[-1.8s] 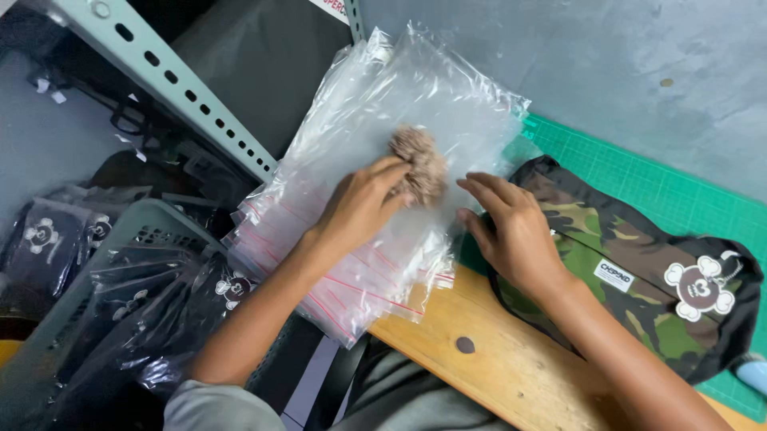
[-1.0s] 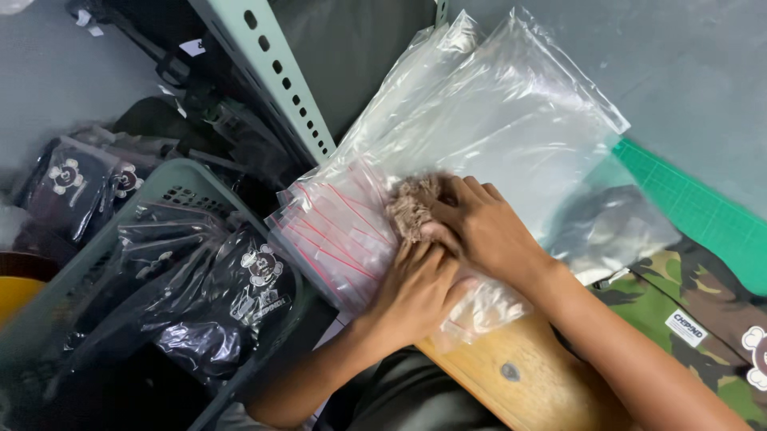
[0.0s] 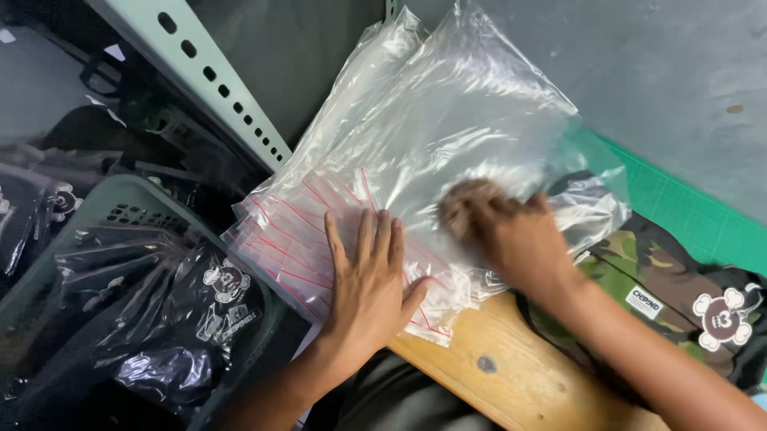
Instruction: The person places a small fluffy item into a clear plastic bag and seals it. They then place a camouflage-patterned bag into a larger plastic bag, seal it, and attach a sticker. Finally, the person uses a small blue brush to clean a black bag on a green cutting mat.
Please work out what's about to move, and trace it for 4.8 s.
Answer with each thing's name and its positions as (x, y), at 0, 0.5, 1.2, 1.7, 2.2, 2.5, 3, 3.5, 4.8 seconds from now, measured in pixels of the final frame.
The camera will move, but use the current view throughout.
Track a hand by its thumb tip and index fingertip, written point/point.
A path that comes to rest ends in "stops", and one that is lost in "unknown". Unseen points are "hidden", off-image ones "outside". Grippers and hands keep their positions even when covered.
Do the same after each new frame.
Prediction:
fluffy brown yarn duster: (470, 207) (433, 164) (517, 187) (459, 269) (647, 150) (673, 169) outside (385, 209) (641, 82)
clear plastic zip bag: (485, 186) (498, 188) (491, 178) (502, 185) (493, 190) (509, 186) (500, 186) (464, 184) (465, 218)
left hand: (433, 285)/(397, 226) (441, 291)/(407, 239) (412, 244)/(407, 230) (424, 241)/(415, 226) (466, 304)/(469, 266) (518, 339)/(506, 322) (399, 171)/(422, 151) (378, 210)/(399, 209) (358, 185)/(388, 170)
right hand: (471, 231)/(466, 209) (445, 179)/(447, 162) (526, 198)/(524, 182) (441, 297)/(442, 287) (672, 149)/(677, 132) (692, 159)/(699, 142) outside (403, 223)/(383, 200) (649, 104)/(646, 67)

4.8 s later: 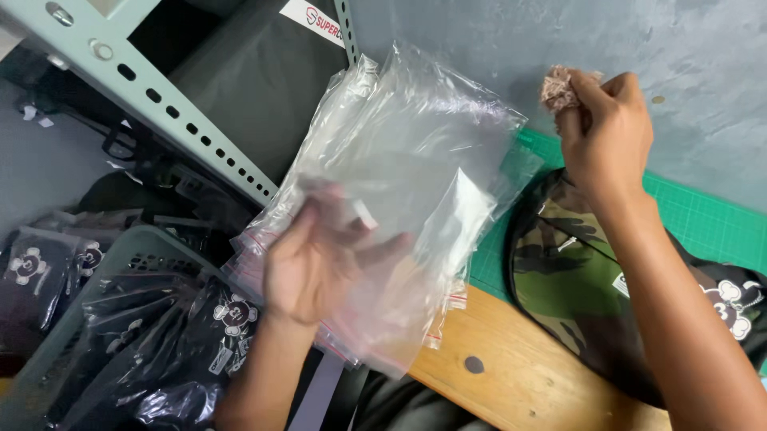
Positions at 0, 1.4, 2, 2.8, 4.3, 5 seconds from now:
fluffy brown yarn duster: (563, 92) (388, 216) (419, 212) (413, 133) (407, 122) (407, 122)
clear plastic zip bag: (401, 221) (426, 189) (427, 191) (453, 203) (539, 187) (481, 139)
camouflage pouch with bear tag: (617, 285) (617, 285) (617, 285) (617, 285) (617, 285) (632, 292)
left hand: (310, 204)/(325, 188) (338, 205)/(352, 186) (397, 250)/(397, 221) (457, 304)/(458, 257) (513, 244)/(541, 243) (499, 241)/(533, 198)
right hand: (574, 109)/(564, 79) (394, 234)/(379, 204) (425, 229)/(410, 199) (403, 132)/(421, 144) (613, 242)/(648, 176) (594, 240)/(628, 213)

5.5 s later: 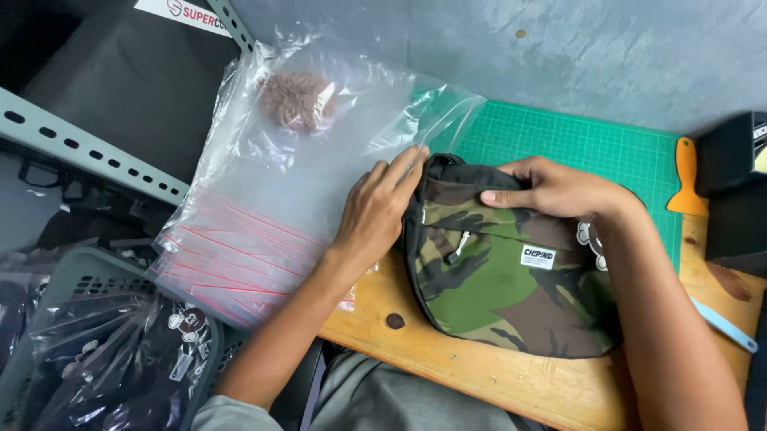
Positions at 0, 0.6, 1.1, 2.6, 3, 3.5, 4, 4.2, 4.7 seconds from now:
clear plastic zip bag: (366, 126) (387, 139) (393, 142) (395, 142) (400, 150) (437, 163) (424, 164) stops
camouflage pouch with bear tag: (521, 257) (520, 241) (512, 229) (499, 224) (500, 226) (494, 212) (488, 231) stops
left hand: (399, 195)/(425, 152) (388, 239)/(425, 212) (393, 243)/(402, 244) (454, 288)/(427, 236) (433, 276)/(423, 244) (440, 285)/(454, 281) (439, 276)/(440, 276) (441, 275)/(444, 275) (459, 301)/(445, 268)
right hand: (477, 209)/(485, 219) (486, 181)/(475, 168) (486, 167)/(488, 161) (539, 181)/(548, 115) (509, 197)/(513, 161) (535, 172)/(552, 146) (518, 198)/(517, 160) (521, 180)/(519, 161) (533, 221)/(539, 223)

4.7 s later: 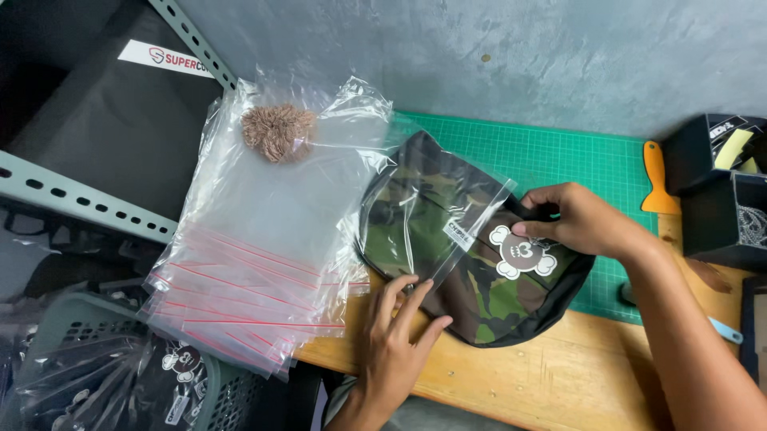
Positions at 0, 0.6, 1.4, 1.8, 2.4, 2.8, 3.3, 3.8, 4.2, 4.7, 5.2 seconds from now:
clear plastic zip bag: (401, 180) (400, 183) (407, 184) (415, 175) (421, 185) (420, 182) (410, 176) (400, 176) (391, 193) stops
camouflage pouch with bear tag: (470, 243) (459, 232) (455, 225) (457, 219) (435, 208) (439, 202) (427, 193) (417, 190) (401, 208) (401, 206) (401, 201)
left hand: (448, 316)/(431, 285) (423, 294)/(428, 292) (482, 336)/(439, 284) (469, 318)/(440, 280) (454, 305)/(453, 306) (465, 301)/(446, 268) (449, 279)/(446, 289) (440, 277)/(443, 278) (469, 295)/(473, 300) (453, 295)/(459, 294) (467, 298)/(475, 301)
right hand: (513, 231)/(519, 232) (504, 210)/(493, 191) (515, 215)/(499, 176) (537, 237)/(505, 178) (524, 183)/(526, 182) (554, 241)/(520, 174) (519, 209)/(513, 157) (516, 202)/(505, 152) (494, 200)/(498, 163) (500, 213)/(487, 190) (474, 216)/(504, 217)

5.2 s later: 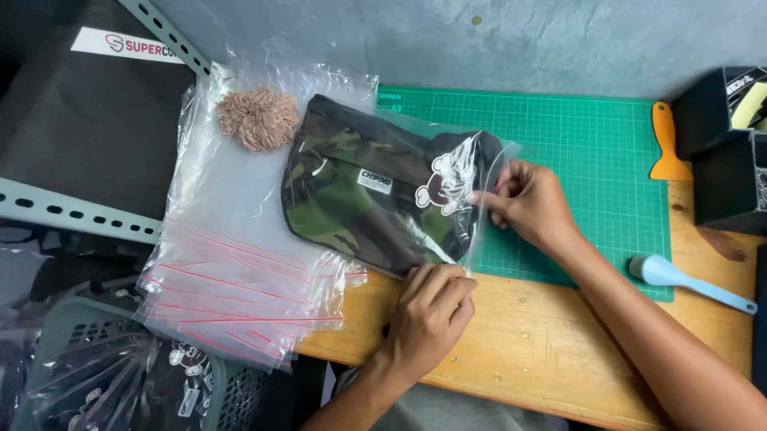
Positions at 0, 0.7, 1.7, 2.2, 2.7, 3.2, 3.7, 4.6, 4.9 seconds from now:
clear plastic zip bag: (383, 177) (381, 177) (371, 187) (387, 190) (392, 199) (410, 190) (431, 175) (440, 187) (438, 185)
camouflage pouch with bear tag: (389, 186) (387, 185) (379, 194) (390, 202) (392, 202) (414, 190) (438, 179) (441, 188) (440, 189)
left hand: (463, 286)/(471, 289) (453, 278)/(471, 277) (458, 284)/(462, 271) (477, 290)/(493, 294) (500, 257)/(485, 181) (500, 206)/(514, 151) (510, 233)/(547, 162) (563, 146)/(566, 130) (575, 138)/(569, 130)
right hand: (469, 196)/(501, 195) (503, 168)/(517, 158) (477, 191)/(485, 186) (473, 183)/(496, 189) (485, 187)/(486, 189) (505, 174)/(518, 171) (539, 156)/(541, 166) (539, 173)/(556, 147) (542, 177)/(553, 156)

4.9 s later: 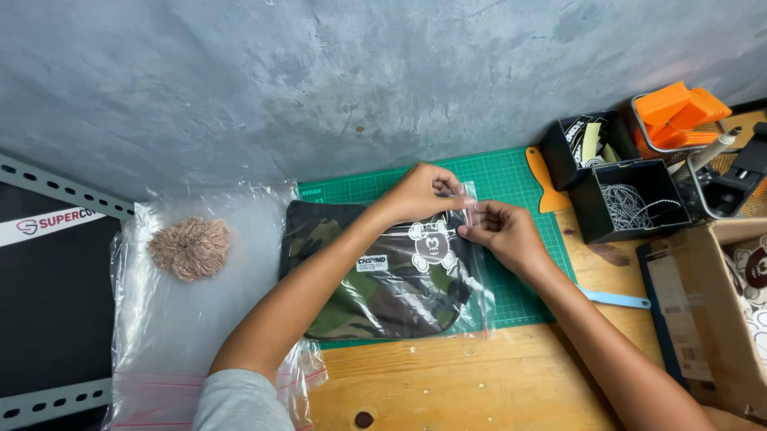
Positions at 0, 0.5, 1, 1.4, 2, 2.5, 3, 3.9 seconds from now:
left hand: (471, 201)/(467, 193) (463, 186)/(466, 187) (471, 189)/(474, 189) (469, 192)/(472, 193) (463, 179)/(465, 182) (448, 191)/(452, 167) (473, 344)/(463, 334) (457, 328)/(453, 332)
right hand: (460, 233)/(463, 212) (460, 232)/(466, 216) (473, 195)/(472, 202) (471, 198)/(471, 203) (476, 216)/(475, 219) (472, 245)/(469, 256) (478, 311)/(465, 313) (474, 337)/(476, 350)

